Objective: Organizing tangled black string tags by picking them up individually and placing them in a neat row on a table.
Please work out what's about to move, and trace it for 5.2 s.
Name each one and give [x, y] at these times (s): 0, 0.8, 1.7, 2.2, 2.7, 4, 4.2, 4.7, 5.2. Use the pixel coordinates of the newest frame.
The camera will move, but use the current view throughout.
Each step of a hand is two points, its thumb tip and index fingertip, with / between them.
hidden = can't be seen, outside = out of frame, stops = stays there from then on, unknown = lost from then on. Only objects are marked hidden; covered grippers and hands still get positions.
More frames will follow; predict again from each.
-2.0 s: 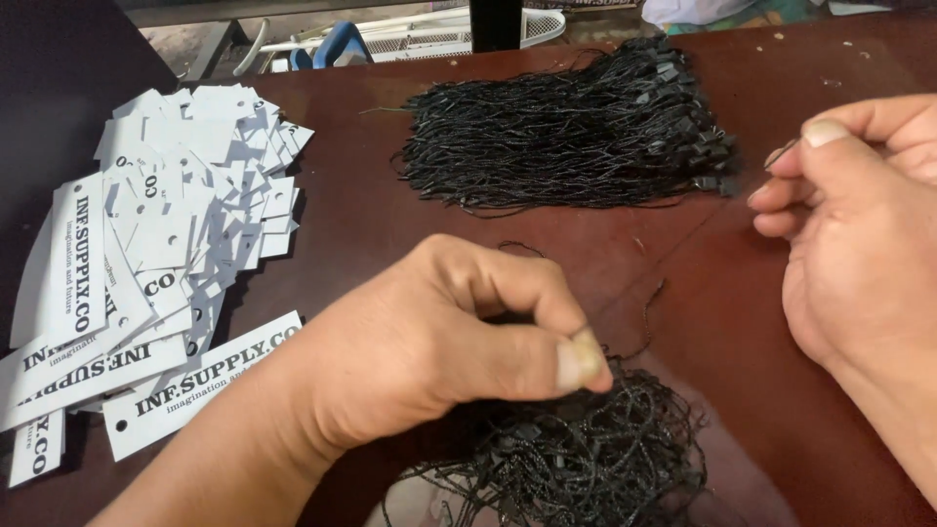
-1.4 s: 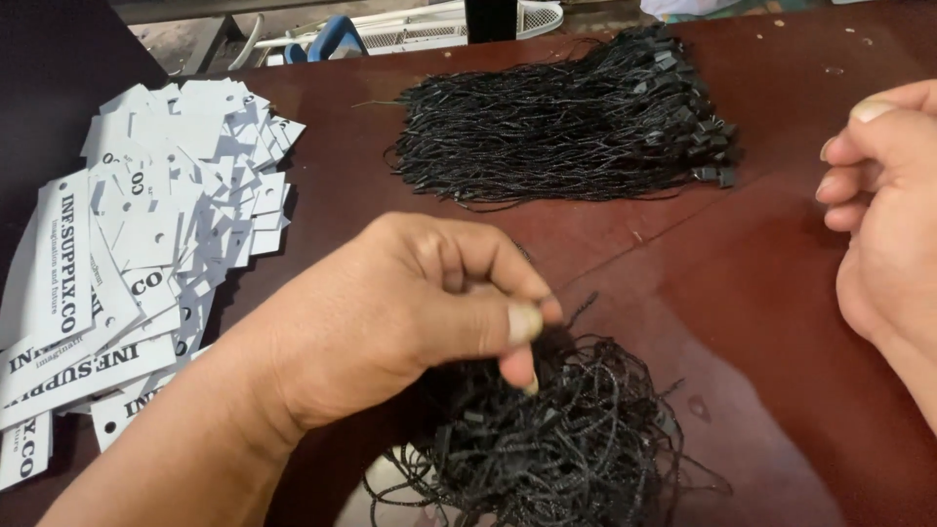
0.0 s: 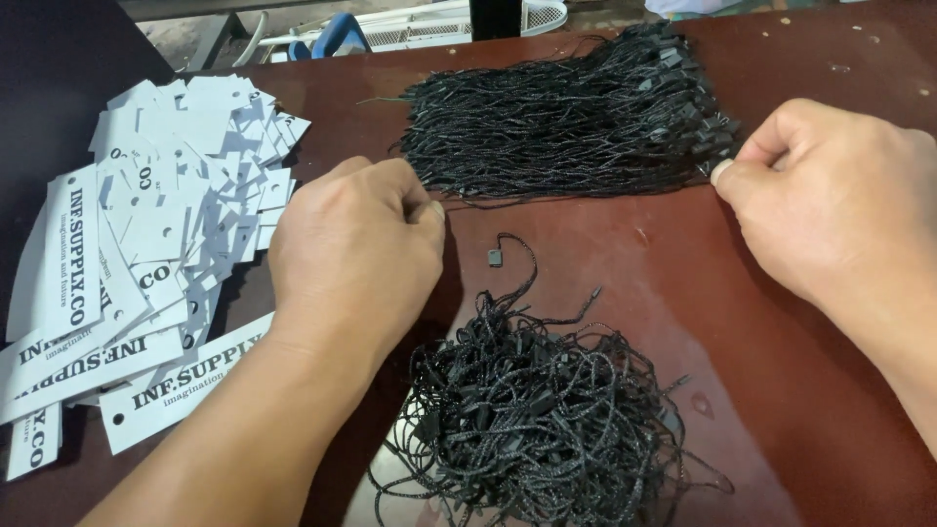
tangled pile of black string tags: [534, 417] [534, 417] [534, 417] [563, 425] [569, 433] [567, 433] [562, 429] [548, 429] [548, 429]
black string tag: hidden hidden hidden [592, 286] [584, 250] [703, 248] [680, 224] [661, 167] [592, 214]
left hand: [423, 209]/[421, 232] [496, 248]/[494, 270] [481, 256]/[477, 268] [594, 294]/[585, 254] [632, 286]/[613, 176] [556, 389]/[576, 373] [543, 314]/[568, 310] [559, 205]/[570, 226] [443, 236]/[462, 237]
right hand: [730, 166]/[744, 188] [803, 147]/[789, 149] [764, 145]/[764, 150] [573, 310]/[604, 278] [612, 271]/[606, 246] [838, 134]/[865, 108] [794, 133]/[825, 102] [760, 118]/[789, 89] [733, 190]/[732, 197]

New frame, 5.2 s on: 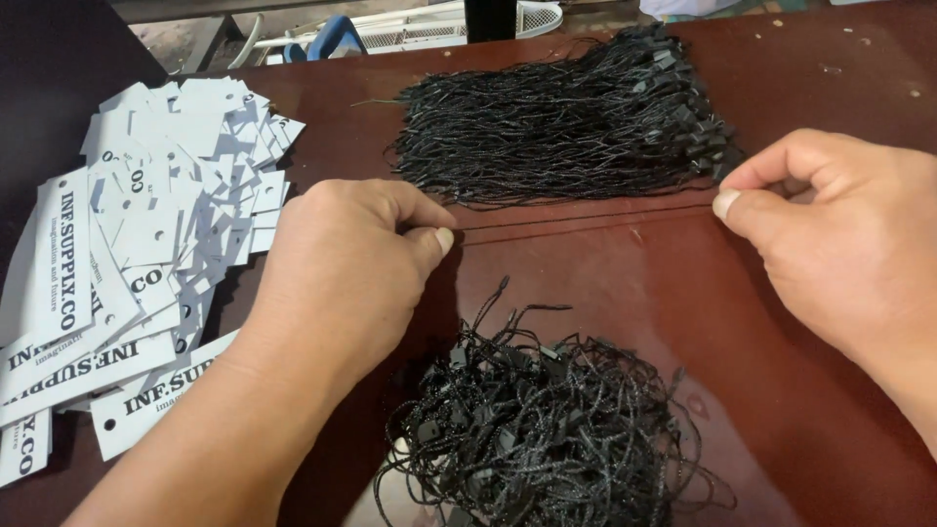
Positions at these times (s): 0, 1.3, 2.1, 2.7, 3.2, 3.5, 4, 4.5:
tangled pile of black string tags: [542, 432] [542, 432] [545, 388] [558, 400] [556, 387] [555, 382] [552, 389] [562, 413]
black string tag: [586, 217] [575, 202] hidden hidden hidden hidden hidden hidden
black string tag: hidden hidden hidden [577, 277] [601, 257] [603, 256] [594, 253] [612, 239]
left hand: [436, 239]/[455, 240] [435, 172]/[416, 202] [509, 214]/[493, 244] [565, 252]/[541, 247] [525, 219]/[528, 233] [494, 207]/[505, 216] [426, 143]/[476, 139] [581, 282]/[582, 306]
right hand: [726, 192]/[725, 199] [711, 168]/[738, 206] [728, 153]/[734, 144] [588, 277]/[596, 278] [630, 218]/[637, 242] [633, 223]/[635, 240] [627, 234]/[634, 221] [657, 203]/[660, 197]

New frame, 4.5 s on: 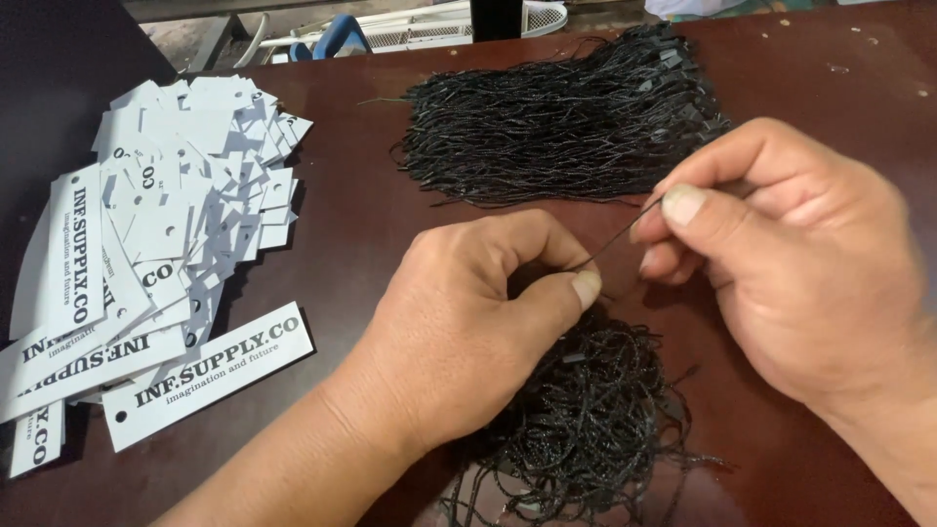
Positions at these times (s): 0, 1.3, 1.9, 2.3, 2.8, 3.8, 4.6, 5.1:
tangled pile of black string tags: [568, 407] [549, 426] [564, 436] [552, 420] [531, 391] [550, 405] [565, 422] [549, 421]
black string tag: [618, 237] [658, 249] [599, 261] [613, 213] [633, 181] [631, 187] [684, 239] [646, 274]
left hand: [586, 279]/[587, 303] [546, 359]/[581, 332] [632, 305]/[648, 249] [546, 262]/[527, 287] [471, 201]/[467, 207] [512, 210]/[499, 222] [595, 360]/[587, 343] [602, 239]/[574, 142]
right hand: [663, 202]/[666, 196] [826, 135]/[829, 124] [629, 220]/[637, 218] [777, 131]/[790, 118] [788, 138]/[791, 135] [752, 165]/[752, 166] [783, 128]/[801, 139] [701, 171]/[718, 178]

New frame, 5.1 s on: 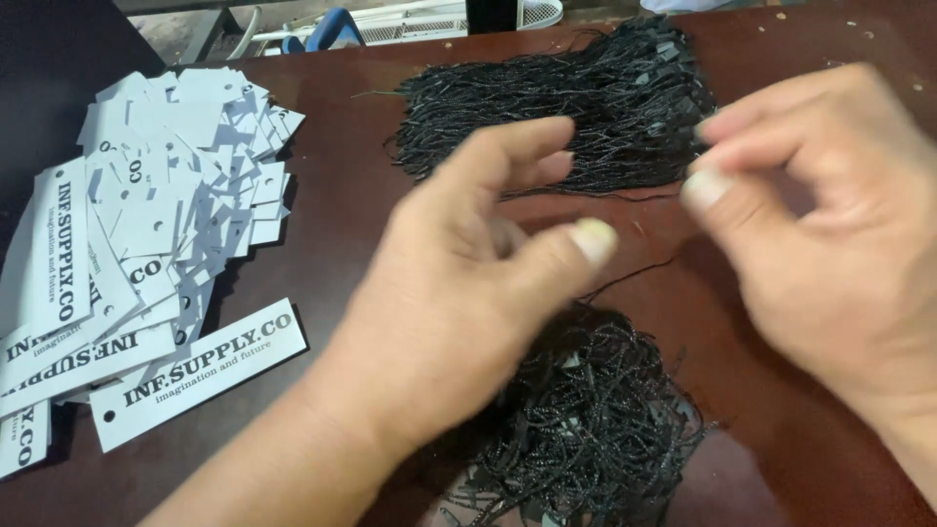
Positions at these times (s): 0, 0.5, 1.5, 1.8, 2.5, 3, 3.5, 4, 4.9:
black string tag: [644, 268] [644, 229] [609, 169] [599, 191] [580, 195] hidden hidden hidden hidden
left hand: [601, 232]/[572, 134] [633, 240]/[615, 207] [438, 197]/[465, 200] [443, 215]/[447, 234] [435, 201]/[428, 221] [421, 182]/[424, 183] [517, 234]/[504, 231] [479, 210]/[491, 234] [564, 332]/[527, 331]
right hand: [699, 163]/[717, 170] [669, 187]/[688, 195] [780, 132]/[784, 127] [766, 143]/[778, 149] [726, 175]/[732, 190] [758, 167]/[749, 172] [660, 232]/[646, 213] [751, 170]/[737, 160] [722, 170]/[709, 163]

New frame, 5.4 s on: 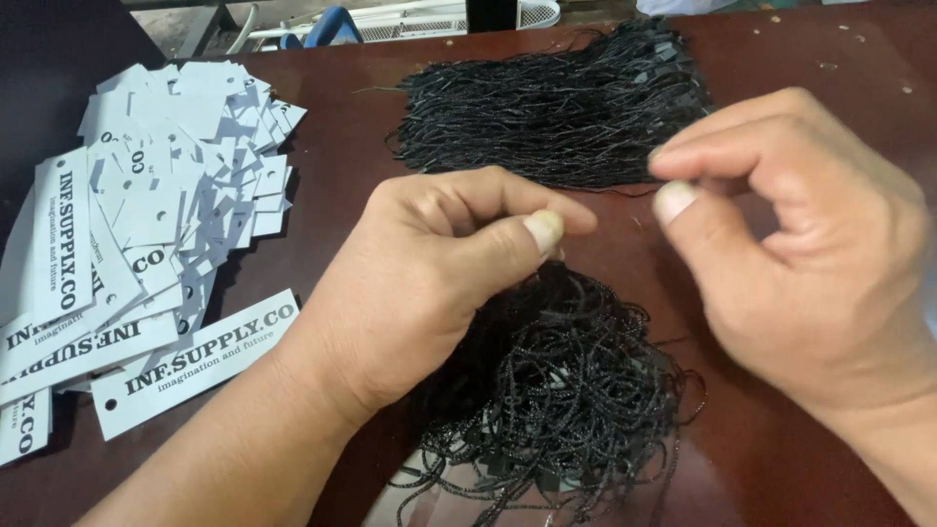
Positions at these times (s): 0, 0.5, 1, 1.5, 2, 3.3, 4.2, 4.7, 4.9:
tangled pile of black string tags: [553, 384] [563, 396] [569, 393] [576, 406] [549, 391] [563, 440] [541, 417] stops
black string tag: hidden [587, 251] [583, 261] [593, 246] [645, 183] [698, 270] [549, 196] stops
left hand: [555, 222]/[588, 228] [599, 266]/[558, 248] [573, 260]/[568, 228] [631, 301]/[637, 212] [555, 222]/[527, 259] [646, 387]/[608, 393] [392, 176]/[396, 207] [398, 187]/[408, 214] [396, 190]/[407, 221]
right hand: [676, 173]/[666, 173] [602, 240]/[585, 224] [592, 261]/[604, 255] [615, 220]/[619, 212] [739, 129]/[752, 125] [830, 122]/[830, 107] [707, 203]/[692, 202] [719, 190]/[693, 188] [718, 188]/[692, 182]

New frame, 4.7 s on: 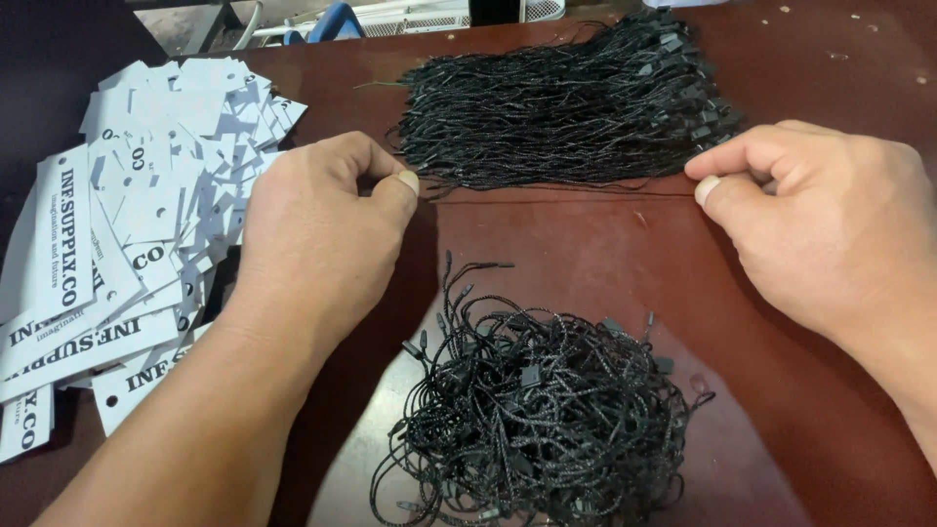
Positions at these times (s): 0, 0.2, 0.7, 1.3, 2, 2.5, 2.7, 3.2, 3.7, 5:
tangled pile of black string tags: [539, 413] [539, 413] [539, 413] [539, 413] [539, 413] [539, 413] [560, 417] [576, 392] [572, 404] [554, 412]
black string tag: [556, 190] [556, 191] [575, 202] [570, 183] hidden hidden hidden hidden hidden hidden
black string tag: hidden hidden hidden hidden hidden hidden hidden hidden [609, 256] [623, 221]
left hand: [395, 180]/[406, 208] [393, 183]/[404, 214] [412, 214]/[423, 231] [410, 193]/[415, 215] [400, 185]/[415, 190] [527, 274]/[507, 288] [583, 369]/[560, 329] [567, 229]/[560, 255] [575, 250]/[582, 261] [564, 281]/[545, 306]
right hand: [723, 181]/[696, 180] [722, 180]/[695, 174] [735, 178]/[726, 179] [718, 158]/[731, 171] [764, 155]/[752, 156] [770, 133]/[789, 106] [768, 133]/[782, 110] [675, 181]/[666, 168] [593, 273]/[595, 259] [690, 179]/[688, 151]

